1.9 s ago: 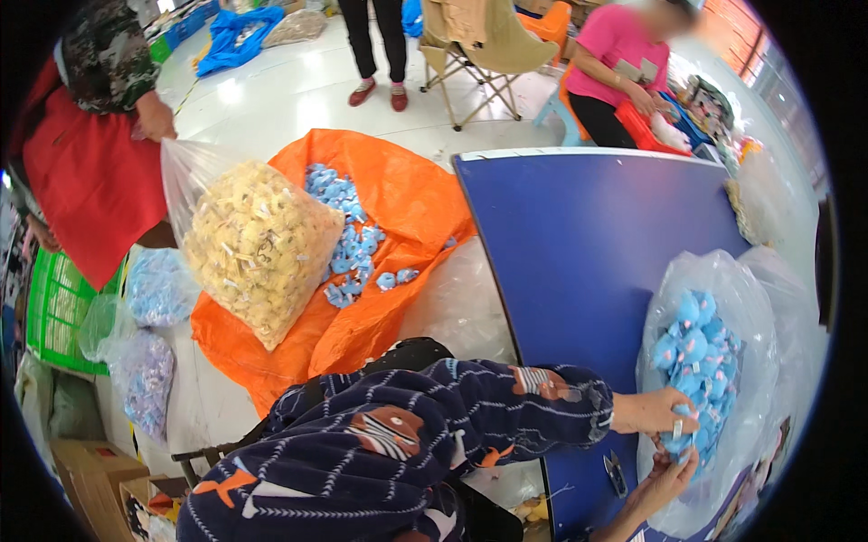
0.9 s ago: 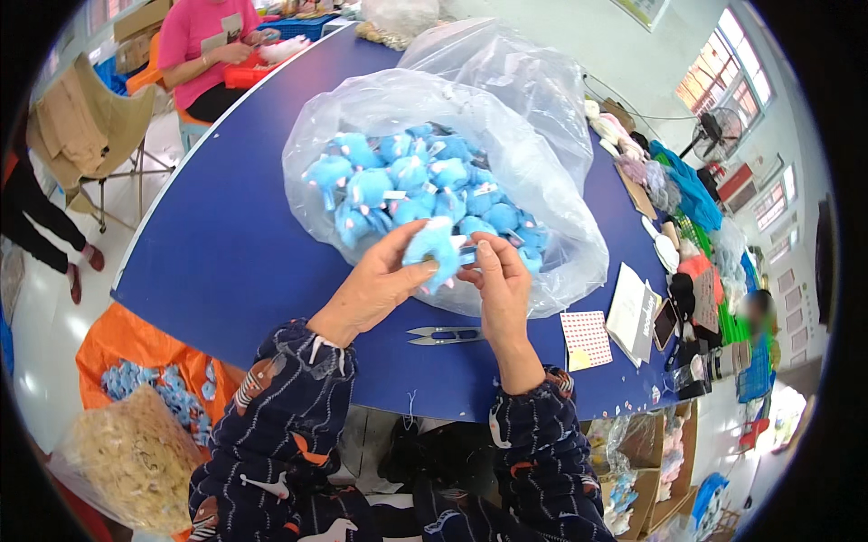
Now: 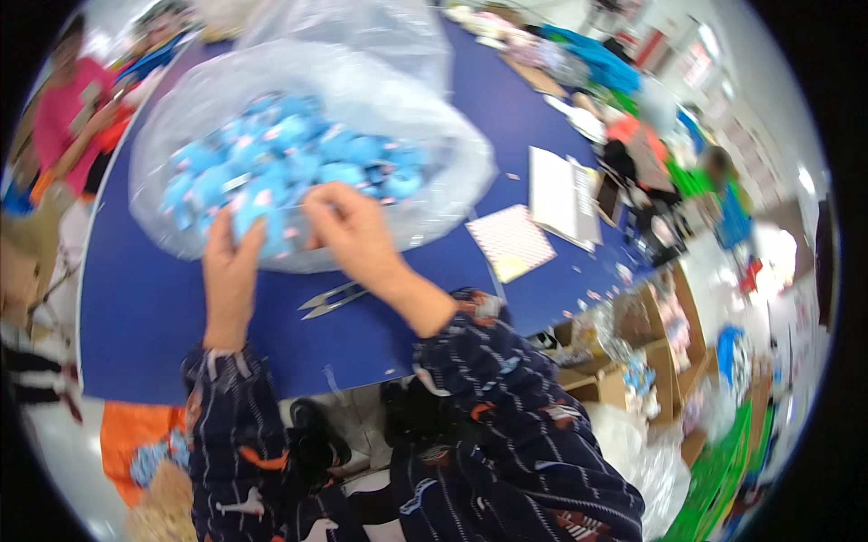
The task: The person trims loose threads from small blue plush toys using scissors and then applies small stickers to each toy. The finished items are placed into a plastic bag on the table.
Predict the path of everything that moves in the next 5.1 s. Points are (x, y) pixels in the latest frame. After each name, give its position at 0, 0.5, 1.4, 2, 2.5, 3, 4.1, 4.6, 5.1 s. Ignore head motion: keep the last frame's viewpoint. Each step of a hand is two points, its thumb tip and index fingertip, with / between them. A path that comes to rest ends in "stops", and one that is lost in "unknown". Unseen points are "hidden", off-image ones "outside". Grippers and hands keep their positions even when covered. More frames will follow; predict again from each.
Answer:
black marker pen: (627, 225) (627, 225) hidden hidden (329, 463) (274, 486) (167, 480) (175, 497) (180, 508)
black marker cap: hidden hidden hidden hidden (309, 534) outside outside outside outside
small blue plush toy: (260, 221) (283, 219) (271, 252) (262, 277) (262, 277) hidden hidden hidden hidden
left hand: (261, 222)/(258, 197) (257, 227)/(244, 197) (233, 403)/(228, 390) (326, 477)/(317, 467) (314, 537)/(294, 532) (283, 541)/outside outside outside outside
right hand: (309, 206)/(310, 213) (363, 216)/(362, 219) (557, 265)/(558, 256) (570, 226)/(572, 212) (331, 517)/(318, 508) (246, 532)/(248, 527) outside/(158, 541) (172, 524)/(167, 518) (180, 530)/(173, 526)

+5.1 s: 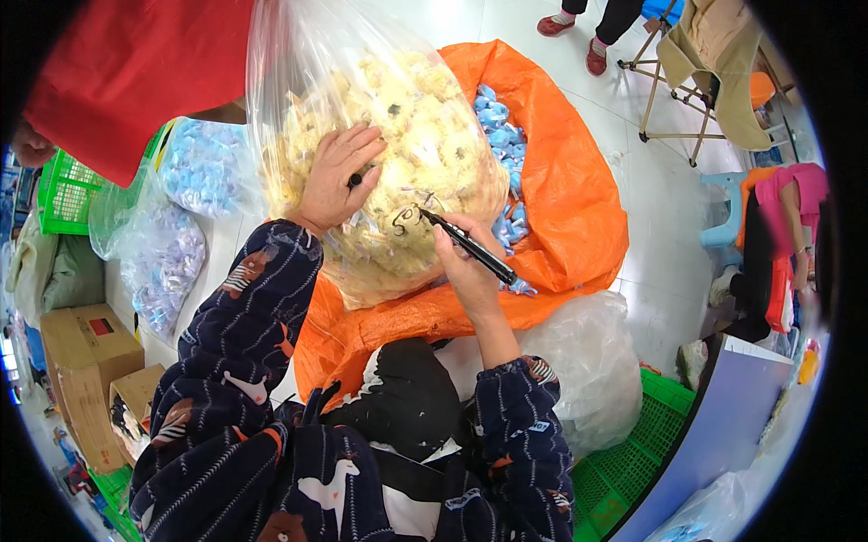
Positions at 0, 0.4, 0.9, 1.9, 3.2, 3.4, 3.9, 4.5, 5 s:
black marker pen: (469, 247) (467, 244) (457, 245) (451, 249) (428, 280) (432, 278) (428, 279) (429, 282) (443, 280)
black marker cap: (354, 180) (355, 182) (355, 182) (355, 175) (353, 151) stops
left hand: (375, 169)/(383, 144) (376, 170)/(385, 144) (374, 170)/(383, 145) (377, 167)/(383, 140) (372, 145)/(381, 121) stops
right hand: (438, 232)/(447, 219) (436, 231)/(442, 219) (431, 235)/(436, 223) (419, 241)/(424, 228) (405, 264)/(408, 253) (409, 260)/(414, 247) (407, 263)/(409, 253) (406, 267)/(407, 256) (417, 262)/(420, 250)

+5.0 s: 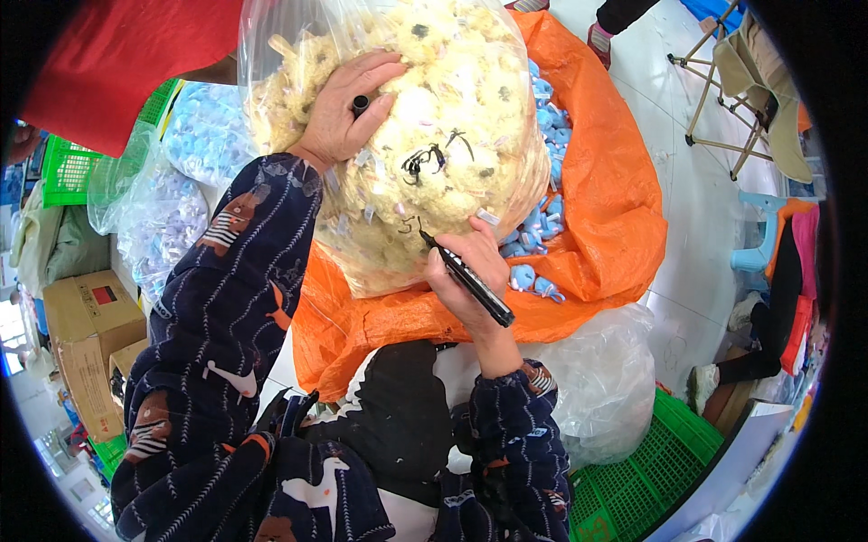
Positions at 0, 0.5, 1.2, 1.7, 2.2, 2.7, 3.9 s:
black marker pen: (468, 279) (475, 273) (486, 278) (498, 300) (598, 498) hidden hidden
black marker cap: (358, 104) (358, 104) (358, 104) (356, 107) (359, 110) (354, 136) outside
right hand: (437, 253)/(441, 237) (441, 248)/(448, 233) (449, 247)/(458, 233) (461, 265)/(465, 254) (570, 409)/(584, 400) (544, 533)/(567, 519) outside

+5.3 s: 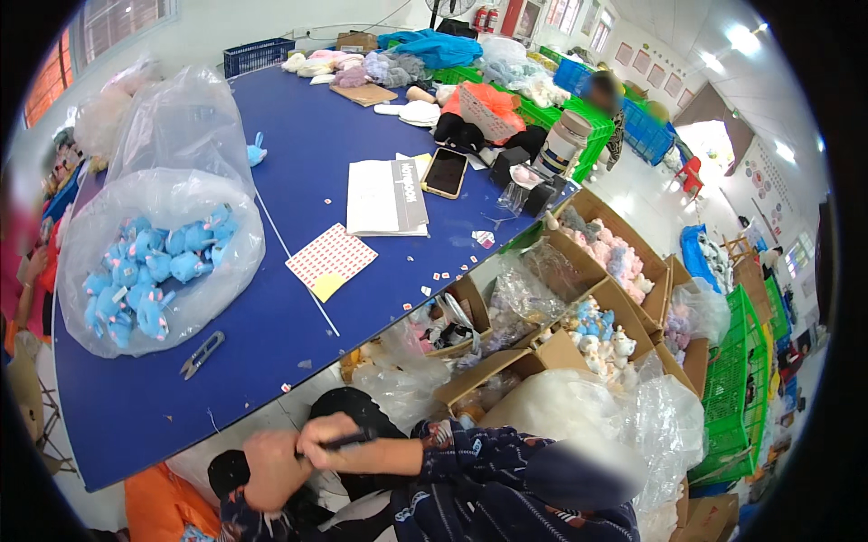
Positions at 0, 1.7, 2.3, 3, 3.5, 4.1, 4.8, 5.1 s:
black marker pen: (339, 442) (407, 217) stops
metal thread snips: (202, 354) (150, 289) (154, 286) (154, 302) (164, 306) (170, 290) (177, 272) (173, 291)
small blue plush toy: (151, 317) (153, 303) (160, 311) (164, 318) (153, 309) (174, 299) hidden hidden
left hand: (313, 449)/(301, 445) (150, 313)/(148, 290) (140, 317)/(147, 290) (142, 317)/(153, 295) (148, 322)/(143, 294) (161, 315)/(162, 300) (103, 322)/(95, 311) (130, 310)/(107, 294)
right hand: (305, 451)/(307, 447) (146, 300)/(148, 287) (159, 294)/(159, 278) (167, 314)/(161, 293) (162, 313)/(167, 304) (185, 277)/(188, 275) (176, 276)/(182, 281) (171, 297)/(174, 289)

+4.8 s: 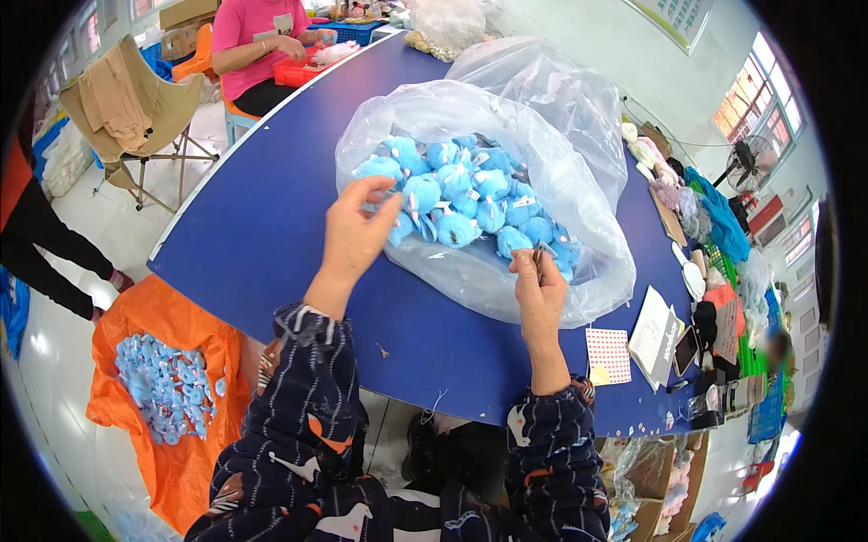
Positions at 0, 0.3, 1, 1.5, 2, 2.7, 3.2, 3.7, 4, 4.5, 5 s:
metal thread snips: (537, 260) (521, 272) (507, 288) (508, 292) (520, 278) (519, 279) (527, 276) (540, 258) (523, 269) (521, 284) (508, 278)
small blue plush toy: (420, 194) (430, 200) (471, 264) (463, 270) (474, 264) (482, 297) (483, 301) (477, 274) (471, 256) (451, 242) hidden
small blue plush toy: (396, 226) (396, 226) (396, 226) (396, 226) (396, 226) (396, 226) (396, 226) (396, 226) (396, 226) (406, 225) (417, 224)
left hand: (397, 200)/(389, 176) (436, 221)/(427, 183) (456, 239)/(471, 240) (443, 231)/(466, 254) (473, 275)/(480, 247) (473, 307)/(487, 281) (474, 309)/(488, 279) (472, 283)/(478, 254) (472, 270)/(471, 229) (400, 235)/(437, 207) (425, 239)/(417, 204)
right hand: (521, 254)/(513, 258) (501, 265)/(502, 257) (477, 282)/(492, 272) (478, 284)/(490, 273) (496, 272)/(501, 266) (496, 278)/(497, 271) (503, 271)/(502, 280) (513, 258)/(503, 262) (498, 268)/(499, 267) (492, 272)/(497, 269) (482, 271)/(484, 262)

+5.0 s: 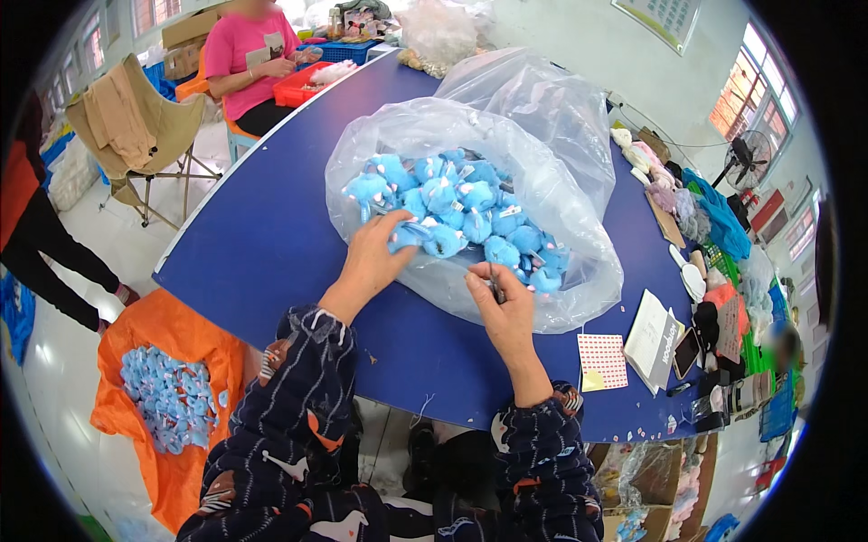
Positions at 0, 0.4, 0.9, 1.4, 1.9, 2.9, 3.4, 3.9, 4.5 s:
metal thread snips: (495, 286) (505, 277) (498, 287) (509, 279) (523, 271) (510, 273) (505, 282) (534, 278) (499, 287)
small blue plush toy: (408, 237) (482, 265) (459, 281) (454, 277) (105, 351) hidden hidden hidden hidden
small blue plush toy: (443, 240) (443, 240) (443, 240) (443, 240) (443, 240) (462, 274) (457, 283) (464, 297) (457, 269)
left hand: (416, 251)/(408, 218) (463, 288)/(464, 250) (462, 293)/(466, 260) (457, 284)/(461, 260) (334, 209)/(371, 180) (460, 287)/(471, 237) (459, 304)/(467, 257) (472, 308)/(478, 280) (461, 273)/(466, 255)
right hand: (470, 280)/(473, 272) (470, 282)/(482, 254) (472, 288)/(476, 276) (478, 283)/(481, 277) (497, 263)/(495, 265) (481, 277)/(485, 267) (476, 285)/(487, 286) (498, 271)/(500, 267) (472, 283)/(481, 282)

